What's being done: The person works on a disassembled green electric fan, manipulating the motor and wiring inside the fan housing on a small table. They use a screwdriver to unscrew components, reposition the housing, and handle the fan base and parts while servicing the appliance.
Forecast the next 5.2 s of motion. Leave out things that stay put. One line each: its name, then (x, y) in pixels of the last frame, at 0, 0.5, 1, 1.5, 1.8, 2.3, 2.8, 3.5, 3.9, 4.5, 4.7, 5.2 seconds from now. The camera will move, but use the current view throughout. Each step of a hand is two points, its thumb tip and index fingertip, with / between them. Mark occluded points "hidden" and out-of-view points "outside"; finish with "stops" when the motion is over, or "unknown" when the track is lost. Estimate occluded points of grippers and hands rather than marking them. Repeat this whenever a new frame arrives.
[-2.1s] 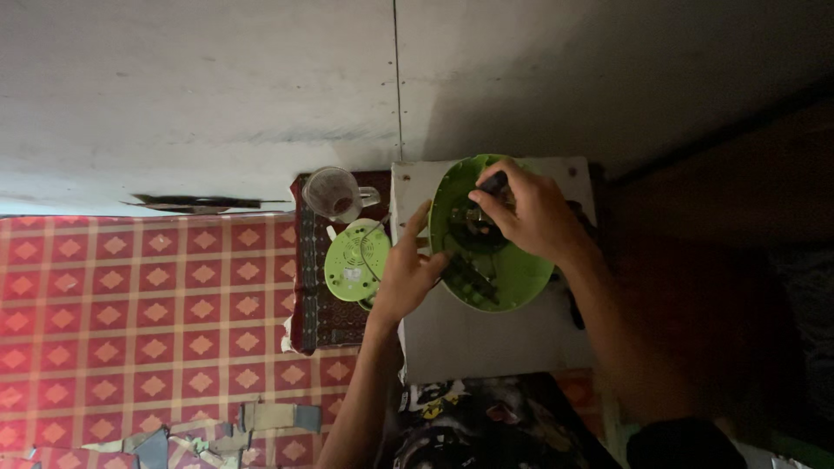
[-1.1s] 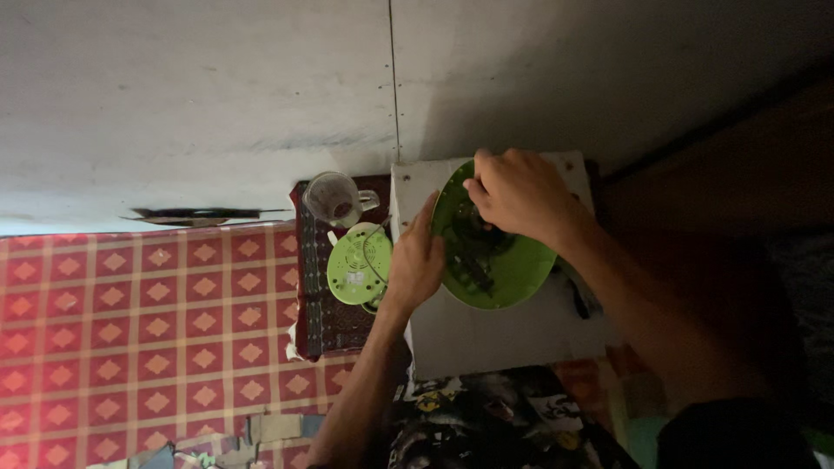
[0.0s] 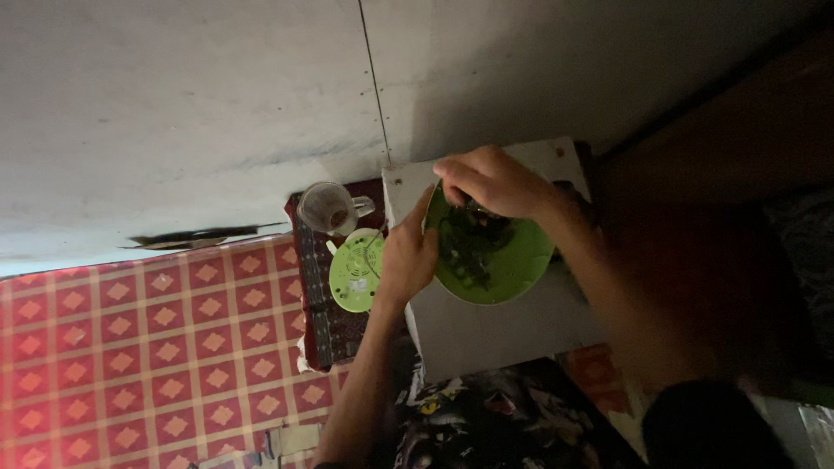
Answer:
green motor housing: (490, 237) (493, 232) (490, 233) (492, 233) (488, 233) (506, 234) (502, 231) (505, 229) (499, 227) (496, 230) (490, 231) (471, 238)
left hand: (429, 229)/(428, 183) (431, 230)/(430, 182) (435, 227)/(431, 174) (464, 258)/(441, 211) (451, 248)/(449, 228) (485, 276)/(480, 240) (475, 271)/(462, 241) (505, 299)/(489, 261) (495, 298)/(511, 284) (497, 294)/(498, 290) (493, 298)/(496, 297) (481, 301)/(489, 294)
right hand: (445, 166)/(462, 195) (478, 197)/(493, 190) (464, 192)/(493, 177) (475, 196)/(472, 183) (467, 203)/(461, 178) (473, 210)/(485, 201) (471, 213)/(478, 191) (474, 214)/(492, 195) (479, 214)/(482, 197) (458, 201)/(476, 192) (454, 215)/(469, 204) (448, 217)/(455, 201)

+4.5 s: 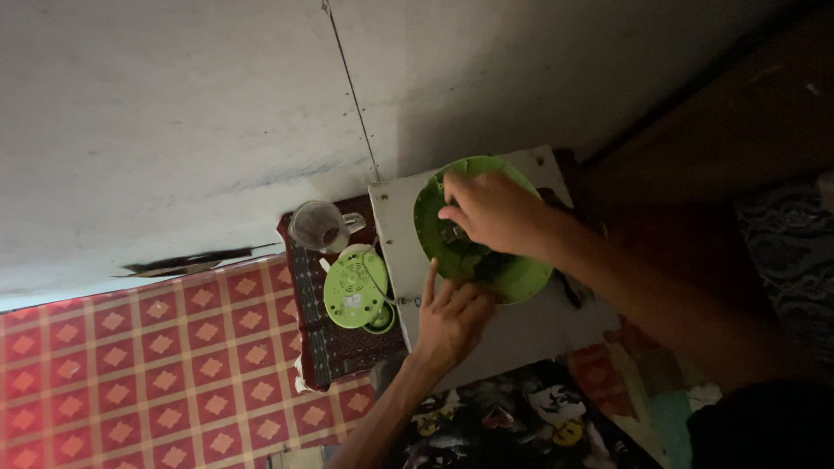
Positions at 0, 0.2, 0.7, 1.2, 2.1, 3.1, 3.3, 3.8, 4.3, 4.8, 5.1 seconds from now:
green motor housing: (481, 241) (475, 242) (457, 250) (458, 245) (478, 199) (492, 136) (485, 146) (487, 179) (483, 196) stops
black-handled screwdriver: (450, 201) (441, 213) (443, 212) (557, 243) (564, 225) (591, 177) (577, 177) (560, 182) (559, 204) (555, 201) (551, 201)
left hand: (486, 305)/(487, 301) (482, 309)/(485, 309) (471, 313)/(478, 305) (430, 281)/(408, 254) (479, 270)/(464, 237) (491, 184)/(477, 167) (484, 190)/(475, 177) (485, 209)/(491, 198) (477, 238)/(473, 225) (499, 237)/(481, 208) (503, 235)/(488, 190)
right hand: (439, 216)/(456, 205) (436, 229)/(451, 218) (430, 232)/(436, 216) (550, 211)/(551, 220) (534, 232)/(560, 202) (562, 176)/(604, 147) (548, 173)/(583, 140) (536, 192)/(566, 162) (536, 203)/(551, 188) (531, 204)/(546, 188) (527, 202)/(543, 185)

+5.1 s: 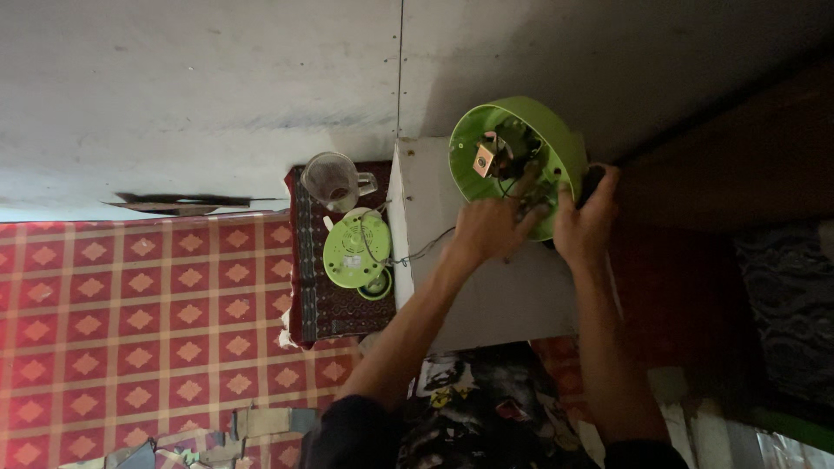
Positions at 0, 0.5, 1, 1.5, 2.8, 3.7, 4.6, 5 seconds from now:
green motor housing: (516, 167) (518, 167) (530, 165) (532, 166) (537, 160) (535, 157) (548, 163) (549, 163)
black-handled screwdriver: (590, 185) (590, 183) (605, 183) (606, 184) (606, 183) (602, 178) (589, 223) (595, 218)
left hand: (535, 212)/(527, 165) (529, 201)/(521, 187) (509, 212)/(504, 211) (493, 200)/(493, 201) (505, 176)/(487, 186) (503, 172)/(488, 177) (504, 182)/(494, 178) (511, 175)/(493, 186)
right hand: (566, 182)/(585, 168) (565, 186)/(582, 171) (579, 183)/(599, 167) (581, 184)/(601, 165) (580, 182)/(610, 164) (574, 179)/(616, 161) (581, 198)/(621, 186) (583, 196)/(615, 181)

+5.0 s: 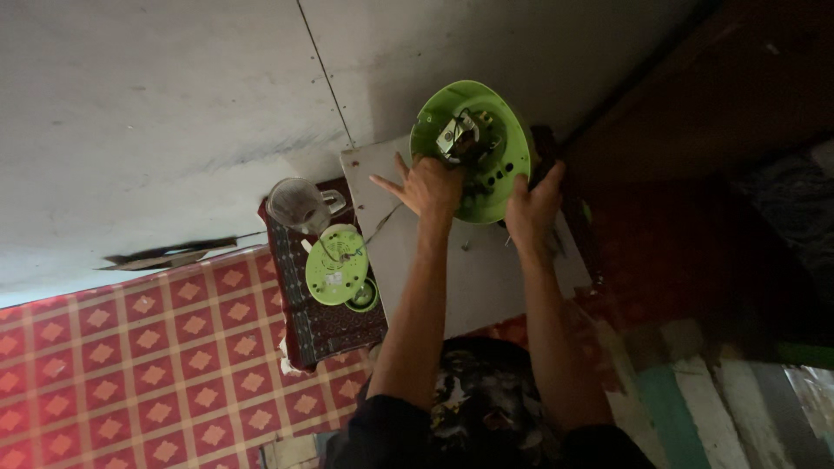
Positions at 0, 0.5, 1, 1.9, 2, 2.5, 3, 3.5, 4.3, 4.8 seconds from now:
green motor housing: (472, 151) (473, 152) (468, 172) (471, 173) (471, 172) (473, 177) (473, 177) (473, 177) (465, 178) (457, 184)
black-handled screwdriver: (530, 194) (535, 195) (531, 213) (522, 245) (520, 244) (500, 255) (494, 262) stops
small green plastic piece: hidden (441, 177) (394, 175) (433, 182) (436, 181) (434, 186) (429, 223) (469, 237) (504, 143) (487, 156)
left hand: (457, 167)/(442, 180) (450, 174)/(418, 175) (382, 182)/(388, 186) (418, 189)/(410, 185) (423, 187)/(414, 184) (421, 193)/(415, 188) (411, 232)/(405, 224) (450, 242)/(445, 232) (482, 177)/(468, 125) (470, 184)/(456, 141)
right hand: (523, 174)/(552, 153) (525, 175)/(550, 153) (516, 198)/(518, 196) (540, 207)/(513, 224) (531, 217)/(509, 228) (485, 246)/(493, 227) (500, 256)/(501, 240) (511, 262)/(516, 232) (503, 155)/(506, 136) (495, 164)/(493, 147)

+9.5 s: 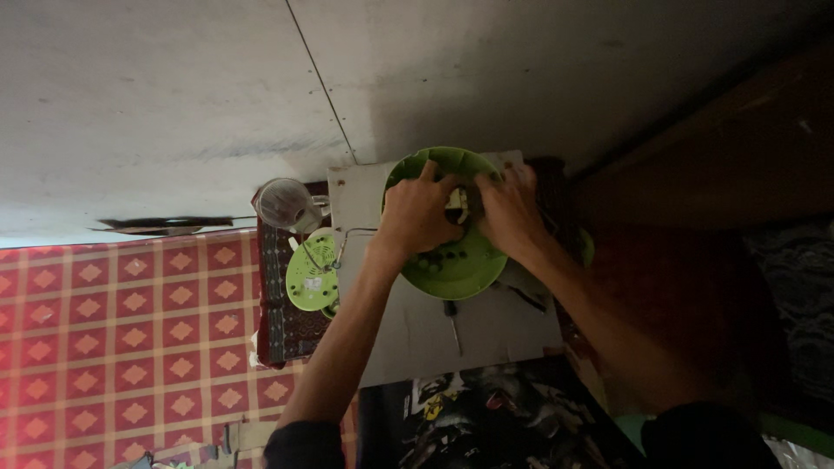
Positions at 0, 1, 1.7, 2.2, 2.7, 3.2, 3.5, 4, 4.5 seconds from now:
right hand: (487, 215)/(481, 185) (487, 210)/(483, 198) (488, 211)/(485, 205) (487, 213)/(488, 207) (487, 211)/(487, 206) (485, 217)/(488, 211) (483, 212)/(486, 208) (489, 212)/(485, 186) (486, 215)/(491, 206)

